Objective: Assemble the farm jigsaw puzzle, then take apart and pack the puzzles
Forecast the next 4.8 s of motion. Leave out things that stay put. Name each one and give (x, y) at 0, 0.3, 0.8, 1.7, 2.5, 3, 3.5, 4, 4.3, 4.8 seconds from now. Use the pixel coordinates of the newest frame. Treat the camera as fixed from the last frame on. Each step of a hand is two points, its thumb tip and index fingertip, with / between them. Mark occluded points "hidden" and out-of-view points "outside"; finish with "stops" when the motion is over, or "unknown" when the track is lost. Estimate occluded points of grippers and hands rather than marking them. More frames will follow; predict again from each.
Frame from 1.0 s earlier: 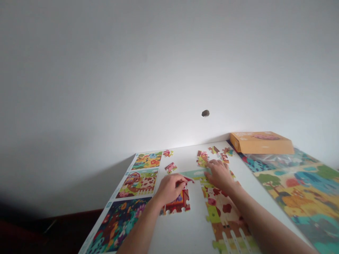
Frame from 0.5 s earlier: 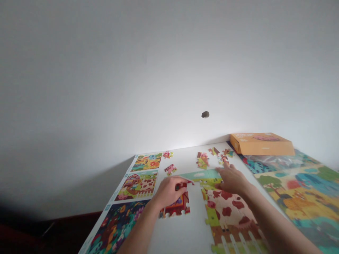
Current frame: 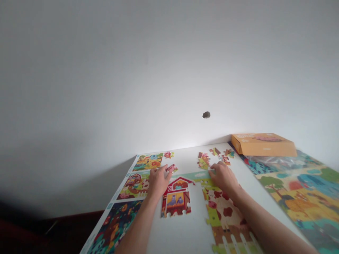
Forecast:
red barn roof puzzle piece: (169, 155) (169, 155) (169, 155) (178, 152) (192, 183) (192, 186) (193, 187) stops
left hand: (169, 173)/(167, 166) (170, 173)/(170, 167) (171, 175)/(176, 169) (172, 176)/(175, 169) (186, 190)/(192, 179) (185, 191)/(191, 180) (186, 192)/(192, 185) (187, 189)/(192, 188) (184, 189)/(192, 189) (184, 189)/(191, 189)
right hand: (212, 171)/(211, 169) (208, 173)/(207, 172) (205, 171)/(205, 170) (176, 157)/(182, 153) (201, 194)/(195, 181) (201, 192)/(196, 181) (200, 193)/(198, 186) (200, 194)/(200, 191) stops

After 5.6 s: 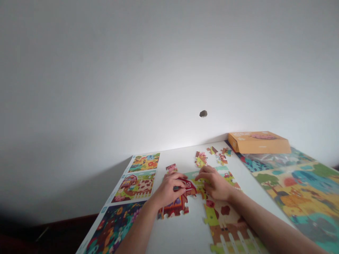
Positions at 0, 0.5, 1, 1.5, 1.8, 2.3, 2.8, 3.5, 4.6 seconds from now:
left hand: (185, 189)/(187, 191) (185, 189)/(187, 191) (185, 189)/(187, 190) (185, 189)/(187, 191) (184, 189)/(187, 190) (184, 189)/(187, 190) (183, 189)/(187, 190) (180, 182)/(186, 181) (172, 175)/(177, 170)
right hand: (211, 187)/(195, 181) (210, 188)/(199, 190) (210, 188)/(200, 190) (207, 187)/(200, 191) (206, 187)/(200, 191) (207, 187)/(200, 191) (206, 187)/(200, 191) (204, 178)/(199, 166) (207, 170)/(207, 159)

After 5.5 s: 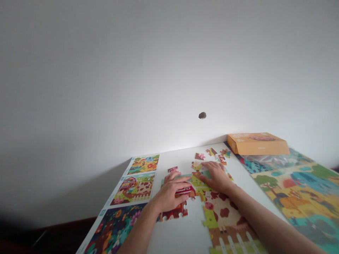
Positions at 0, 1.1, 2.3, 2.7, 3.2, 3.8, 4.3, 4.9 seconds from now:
green and brown puzzle piece: hidden (199, 181) (194, 200) (193, 204) (193, 204) stops
red, white and blue puzzle piece: (221, 160) (211, 160) stops
left hand: (186, 198)/(193, 187) (187, 197)/(191, 180) (180, 192)/(190, 187) (173, 179)/(182, 177) (183, 198)/(188, 191) (184, 204)/(188, 200) (183, 205)/(190, 188) (177, 184)/(187, 181)
right hand: (201, 175)/(201, 165) (199, 183)/(197, 171) (204, 205)/(190, 190) (203, 213)/(190, 202) (202, 212)/(192, 195) (202, 213)/(194, 197) (202, 210)/(194, 187) (200, 219)/(194, 199)

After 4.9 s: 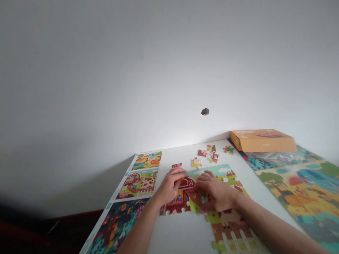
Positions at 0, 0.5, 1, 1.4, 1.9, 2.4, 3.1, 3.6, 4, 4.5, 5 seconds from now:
green and brown puzzle piece: (195, 202) (193, 215) (194, 220) (194, 220) (192, 225) (185, 226) (182, 224) stops
left hand: (179, 180)/(189, 177) (176, 182)/(189, 178) (183, 185)/(191, 185) (186, 185)/(190, 182) (187, 186)/(187, 180) (187, 186)/(187, 180) (188, 186)/(187, 180) (187, 187)/(187, 180) (187, 187)/(187, 180) (187, 187)/(187, 180) (175, 175)/(176, 165)
right hand: (203, 214)/(197, 195) (203, 226)/(190, 208) (218, 232)/(195, 202) (218, 224)/(196, 190) (201, 237)/(195, 218) (194, 239)/(190, 223) (190, 235)/(186, 224) (191, 236)/(192, 227) (193, 236)/(192, 226) (192, 233)/(187, 223) (193, 221)/(190, 218)

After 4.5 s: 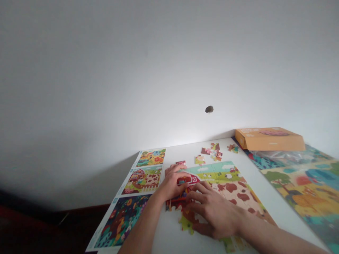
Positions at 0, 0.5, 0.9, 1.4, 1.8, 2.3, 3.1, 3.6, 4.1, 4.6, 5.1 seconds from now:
red, white and blue puzzle piece: (217, 155) (217, 155) (217, 155) (217, 155) (216, 156) (215, 157) (217, 156) (212, 164) (203, 183) (202, 183) (198, 175)
left hand: (191, 184)/(191, 178) (179, 172)/(180, 162) (178, 172)/(180, 161) (179, 168)/(181, 161) (194, 194)/(196, 179) (194, 194)/(196, 179) (194, 194)/(196, 180) (192, 184)/(195, 169) (196, 189)/(199, 179) (196, 191)/(201, 174) (190, 176)/(189, 175)
right hand: (196, 229)/(191, 219) (197, 218)/(194, 214) (196, 217)/(193, 212) (227, 160)/(226, 156) (218, 160)/(217, 156) (219, 159)/(215, 154) (219, 160)/(217, 151) (213, 162)/(209, 158) (204, 175)/(199, 168) (204, 173)/(200, 167) (204, 175)/(202, 171)

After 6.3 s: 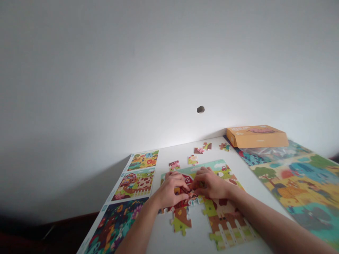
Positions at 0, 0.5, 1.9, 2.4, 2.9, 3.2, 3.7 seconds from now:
left hand: (188, 197)/(188, 194) (190, 199)/(189, 194) (191, 213)/(187, 194) (188, 211)/(186, 194) (190, 210)/(187, 193) (189, 210)/(188, 192) (186, 196)/(189, 190)
right hand: (196, 194)/(194, 190) (197, 194)/(196, 188) (201, 207)/(198, 196) (201, 207)/(194, 190) (202, 205)/(196, 192) (202, 202)/(197, 192) (202, 202)/(195, 188)

